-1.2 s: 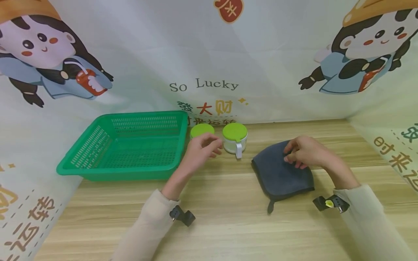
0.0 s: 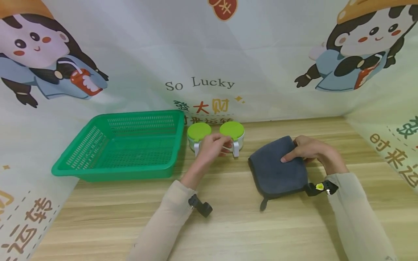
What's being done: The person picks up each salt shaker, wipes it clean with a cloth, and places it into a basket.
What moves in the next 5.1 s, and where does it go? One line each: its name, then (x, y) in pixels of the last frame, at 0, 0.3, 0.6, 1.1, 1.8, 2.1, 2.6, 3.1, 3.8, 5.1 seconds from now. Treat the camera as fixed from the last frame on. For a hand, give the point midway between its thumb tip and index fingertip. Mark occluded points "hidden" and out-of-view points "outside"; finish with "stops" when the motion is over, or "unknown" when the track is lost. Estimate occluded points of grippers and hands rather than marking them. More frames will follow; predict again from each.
dark gray cloth: (278, 168) (280, 166) (279, 165) (275, 166) (273, 155) (270, 152) (268, 151) (272, 144) (276, 138) (281, 137)
left hand: (225, 138) (225, 141) (225, 143) (226, 144) (231, 145) (231, 145) (231, 144) (232, 144) (233, 145) (223, 143)
right hand: (273, 154) (271, 151) (271, 147) (268, 145) (266, 138) (264, 136) (263, 137) (268, 132) (280, 128) (276, 116)

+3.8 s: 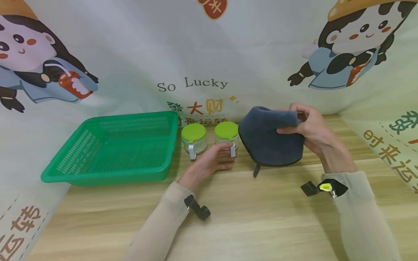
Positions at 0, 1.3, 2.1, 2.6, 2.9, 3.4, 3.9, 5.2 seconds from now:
clear salt shaker with green lid: (227, 136) (225, 136) (222, 131) (222, 128) (221, 127) (221, 129) (221, 129) (219, 125)
dark gray cloth: (270, 138) (274, 136) (264, 155) (254, 167) (251, 160) (258, 155) (260, 152) (252, 158)
left hand: (228, 145) (218, 144) (212, 140) (211, 139) (211, 140) (211, 139) (211, 138) (208, 137)
right hand: (274, 127) (269, 115) (242, 136) (231, 144) (231, 140) (238, 135) (239, 134) (232, 138)

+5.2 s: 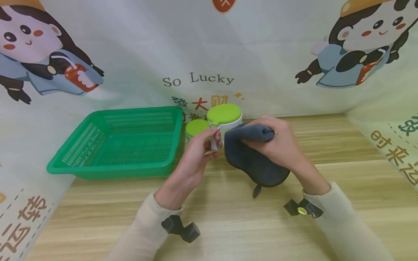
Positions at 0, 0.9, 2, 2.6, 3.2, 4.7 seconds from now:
clear salt shaker with green lid: (224, 122) (226, 122) (223, 123) (229, 126) (225, 125) (239, 136)
dark gray cloth: (257, 156) (256, 158) (258, 155) (270, 145) (263, 154) (272, 149)
right hand: (237, 136) (236, 136) (239, 133) (254, 121) (243, 129) (252, 123)

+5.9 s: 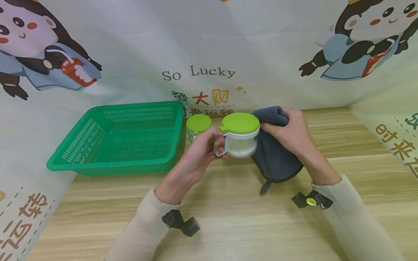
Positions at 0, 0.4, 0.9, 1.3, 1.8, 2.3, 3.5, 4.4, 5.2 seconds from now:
clear salt shaker with green lid: (240, 135) (240, 135) (239, 135) (238, 136) (237, 136) (238, 138) (237, 138) (233, 136) (227, 126)
dark gray cloth: (275, 147) (275, 147) (273, 148) (272, 149) (271, 149) (270, 150) (270, 151) (261, 161) (261, 155)
left hand: (214, 139) (213, 138) (212, 138) (212, 137) (212, 138) (213, 138) (213, 138) (211, 135) (208, 131)
right hand: (253, 122) (252, 122) (251, 123) (250, 124) (250, 126) (249, 127) (249, 128) (242, 137) (242, 130)

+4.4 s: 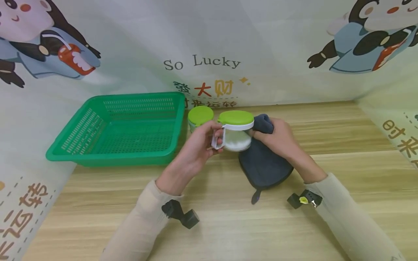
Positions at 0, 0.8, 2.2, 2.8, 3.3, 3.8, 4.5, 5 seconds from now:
clear salt shaker with green lid: (236, 130) (230, 120) (235, 121) (233, 119) (234, 121) (231, 117) stops
dark gray cloth: (265, 157) (265, 151) (269, 151) (269, 150) (271, 147) (266, 155) (270, 151) (268, 156)
left hand: (214, 129) (211, 125) (212, 126) (211, 126) (212, 125) (209, 123) stops
right hand: (245, 131) (246, 124) (251, 126) (249, 124) (252, 120) (247, 129) (249, 124) (246, 130)

